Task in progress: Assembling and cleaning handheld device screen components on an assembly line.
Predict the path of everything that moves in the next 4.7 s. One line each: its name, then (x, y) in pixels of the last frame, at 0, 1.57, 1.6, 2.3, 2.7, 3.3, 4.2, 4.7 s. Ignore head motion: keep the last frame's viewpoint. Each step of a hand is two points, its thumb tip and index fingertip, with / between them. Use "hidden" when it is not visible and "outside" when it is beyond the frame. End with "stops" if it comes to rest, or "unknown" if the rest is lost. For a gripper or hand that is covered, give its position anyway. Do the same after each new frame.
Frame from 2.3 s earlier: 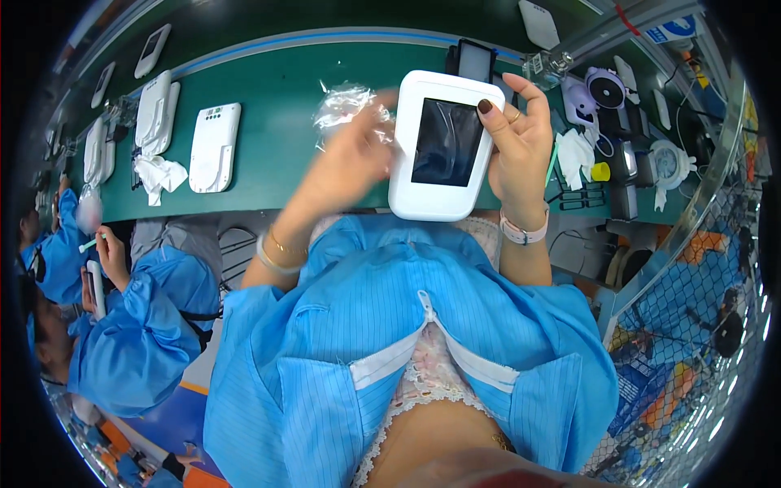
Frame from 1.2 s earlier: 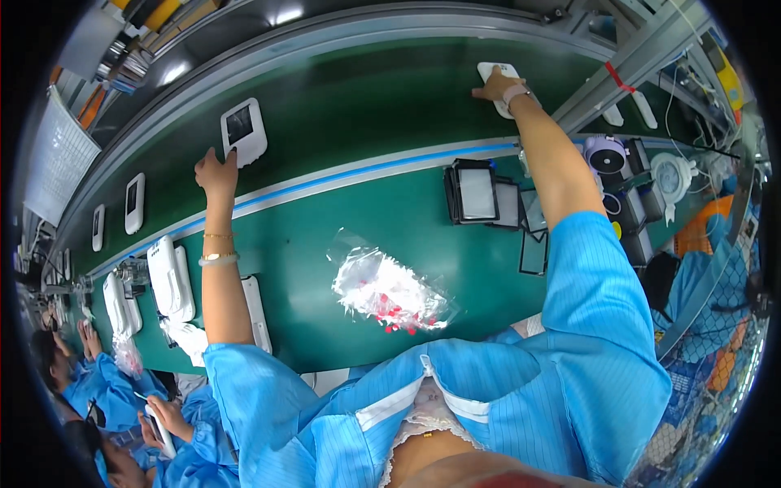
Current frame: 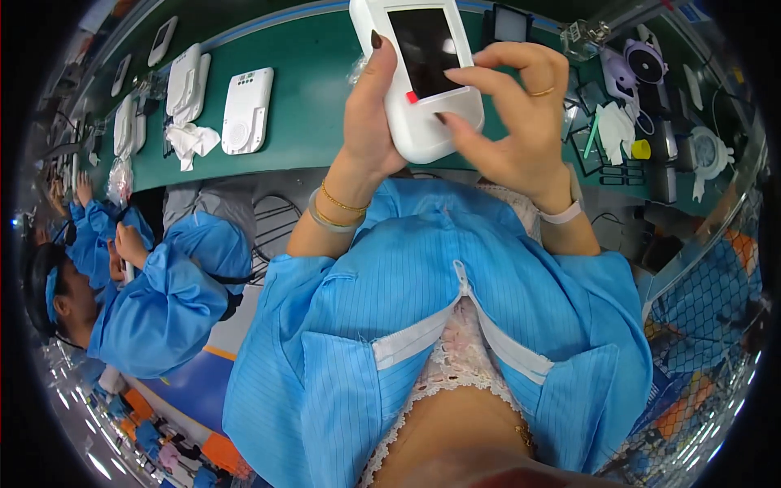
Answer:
white handheld device: (417, 67) outside outside (498, 144) stops
black-bordered clear screen cover: hidden (540, 51) (540, 51) (536, 62) (533, 62) (538, 61) (451, 128) (472, 138)
clear backing film: hidden hidden hidden hidden hidden hidden (451, 128) (470, 138)
left hand: (368, 39)/(432, 25) outside outside (494, 112)/(493, 114) (497, 132)/(477, 98) (532, 94)/(540, 86) (444, 115)/(452, 100) (424, 106)/(443, 104)
right hand: (461, 113)/(467, 78) (519, 110)/(518, 96) (534, 107)/(534, 94) (532, 81)/(536, 58) (534, 61)/(534, 53) (547, 59)/(544, 49) (488, 97)/(475, 89) (501, 109)/(489, 105)

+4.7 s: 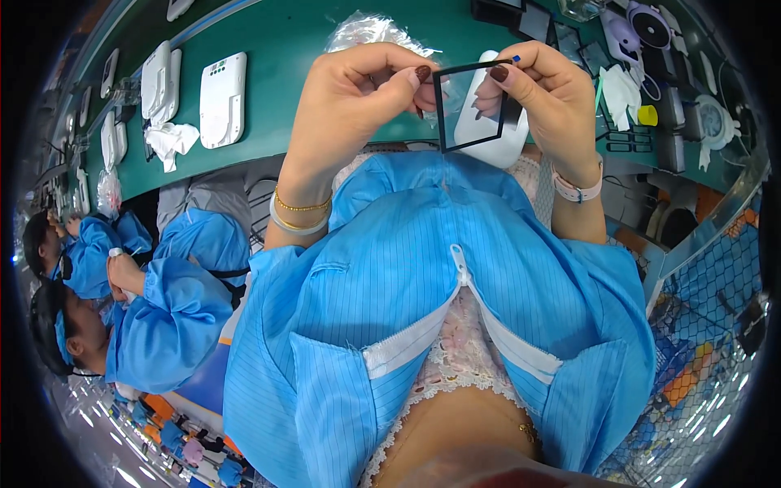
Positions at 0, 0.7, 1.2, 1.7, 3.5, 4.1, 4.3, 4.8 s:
white handheld device: (494, 112) (494, 112) (494, 112) (494, 112) (497, 83) (507, 86) (502, 97) (497, 67)
black-bordered clear screen cover: (472, 105) (476, 112) (460, 111) hidden (504, 77) (515, 76) (511, 87) (500, 51)
clear backing film: (470, 105) (469, 110) (452, 114) (346, 31) hidden hidden hidden hidden
left hand: (412, 72)/(435, 68) (428, 74)/(448, 76) (443, 80)/(453, 89) (332, 21)/(337, 16) (488, 132)/(483, 10) (479, 129)/(493, 8) (477, 136)/(483, 15) (496, 109)/outside
right hand: (504, 71)/(489, 67) (502, 86)/(492, 73) (483, 119)/(485, 92) (536, 226)/(549, 215) (574, 79)/(586, 77) (573, 66)/(582, 61) (560, 61)/(562, 45) (505, 176)/(523, 177)

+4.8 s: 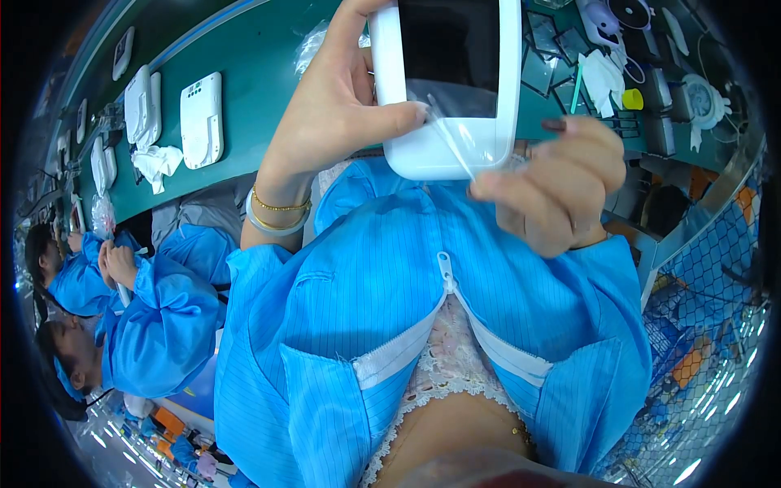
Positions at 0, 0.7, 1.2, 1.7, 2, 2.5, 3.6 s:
white handheld device: (448, 73) (464, 97) (463, 85) (450, 142) (444, 163) (447, 179) (441, 174)
black-bordered clear screen cover: (449, 56) (469, 77) (466, 63) (454, 119) (449, 146) (453, 162) (445, 164)
left hand: (447, 118)/outside (451, 139)/outside (460, 125)/outside (414, 181)/(403, 37) (408, 203)/(398, 68) (425, 223)/(411, 90) (414, 224)/(411, 92)
right hand: (463, 185)/(480, 184) (502, 276)/(512, 250) (496, 261)/(513, 239) (520, 87)/(504, 52) (549, 163)/(543, 135) (511, 138)/(486, 99) (557, 99)/(569, 56)

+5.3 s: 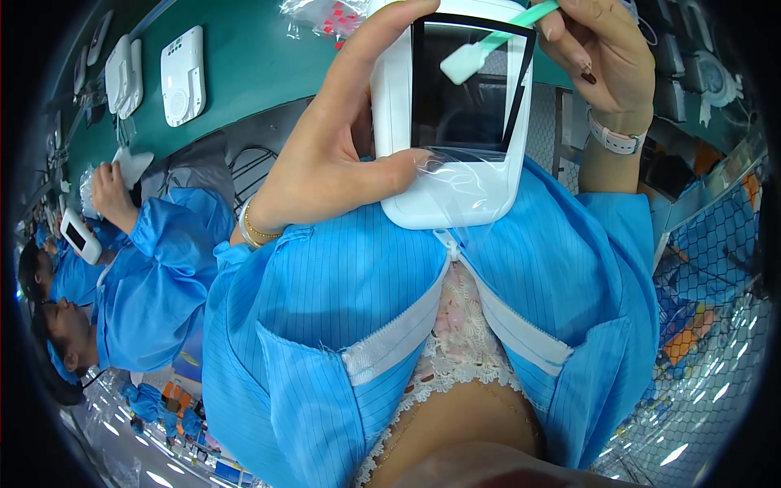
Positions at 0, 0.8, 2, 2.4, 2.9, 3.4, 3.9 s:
green cleaning swab: (510, 30) (517, 57) hidden (522, 21) (531, 29) (593, 19) (646, 18)
left hand: (403, 165)/(388, 4) (408, 176)/(392, 10) (399, 177)/(385, 7) (405, 174)/(384, 3) (412, 168)/outside (416, 177)/(392, 5) (427, 172)/(394, 5)
right hand: outside (579, 6)/(545, 16) outside (625, 9)/(621, 17) (637, 12)/(635, 23) outside (673, 14)/(692, 22)

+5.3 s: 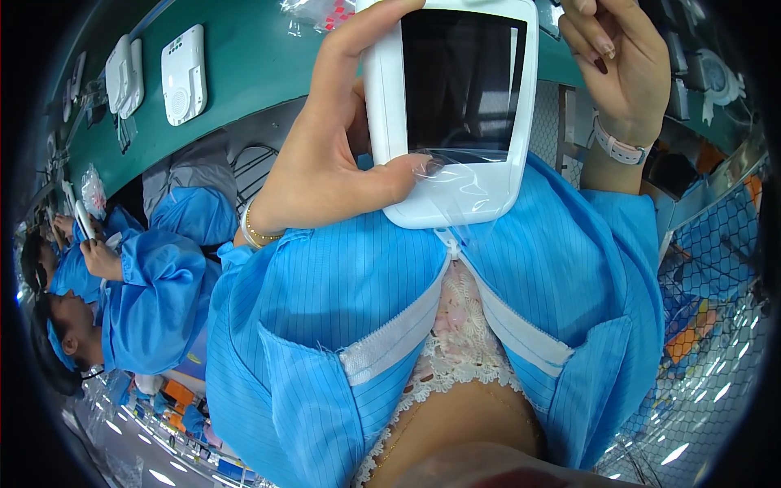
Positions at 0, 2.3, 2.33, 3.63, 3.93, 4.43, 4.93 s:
white handheld device: (453, 105) (442, 101) (444, 100) outside outside outside hidden
black-bordered clear screen cover: (463, 84) (448, 83) (450, 81) outside outside outside hidden
left hand: (414, 169)/(383, 0) (401, 155)/(386, 10) (401, 152)/(387, 10) outside outside outside outside
right hand: outside (561, 96)/(604, 11) (554, 109)/(598, 10) outside outside unknown

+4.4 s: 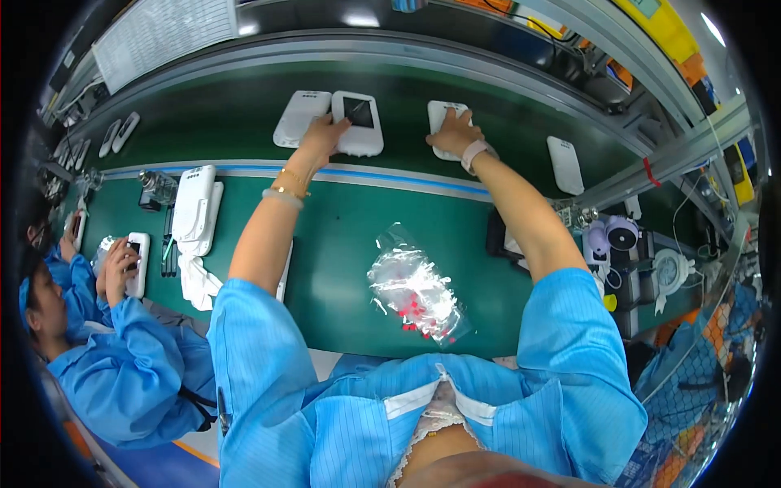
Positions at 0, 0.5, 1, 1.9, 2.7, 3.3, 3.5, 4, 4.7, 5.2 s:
white handheld device: (356, 123) (373, 148) hidden hidden hidden hidden hidden hidden hidden hidden
white handheld device: (450, 129) (469, 246) (449, 325) (417, 320) (369, 350) (393, 111) (343, 59) (509, 350) (514, 367) (515, 371)
black-bordered clear screen cover: (358, 112) (373, 138) hidden hidden hidden hidden hidden hidden hidden hidden
green cleaning swab: (565, 310) (565, 310) (565, 310) (565, 310) (565, 310) (565, 310) (565, 318) (562, 343) (551, 402) (546, 412)
clear protective film with red tab: hidden (460, 230) (455, 305) (449, 352) hidden hidden hidden hidden hidden hidden
left hand: (350, 122)/(347, 124) (426, 239)/(460, 232) (421, 297)/(457, 278) (382, 307)/(414, 276) (300, 301)/(400, 291) (359, 54)/(412, 71) (317, 33)/(349, 42) (502, 306)/(540, 304) (479, 323)/(545, 317) (481, 328)/(547, 317)
right hand: (427, 137)/(454, 110) (522, 217)/(482, 212) (457, 348)/(459, 339) (438, 348)/(443, 338) (420, 276)/(415, 261) (487, 318)/(482, 310) (570, 283)/(571, 277) (572, 294)/(583, 291) (568, 409)/(560, 393) (565, 415)/(547, 403)

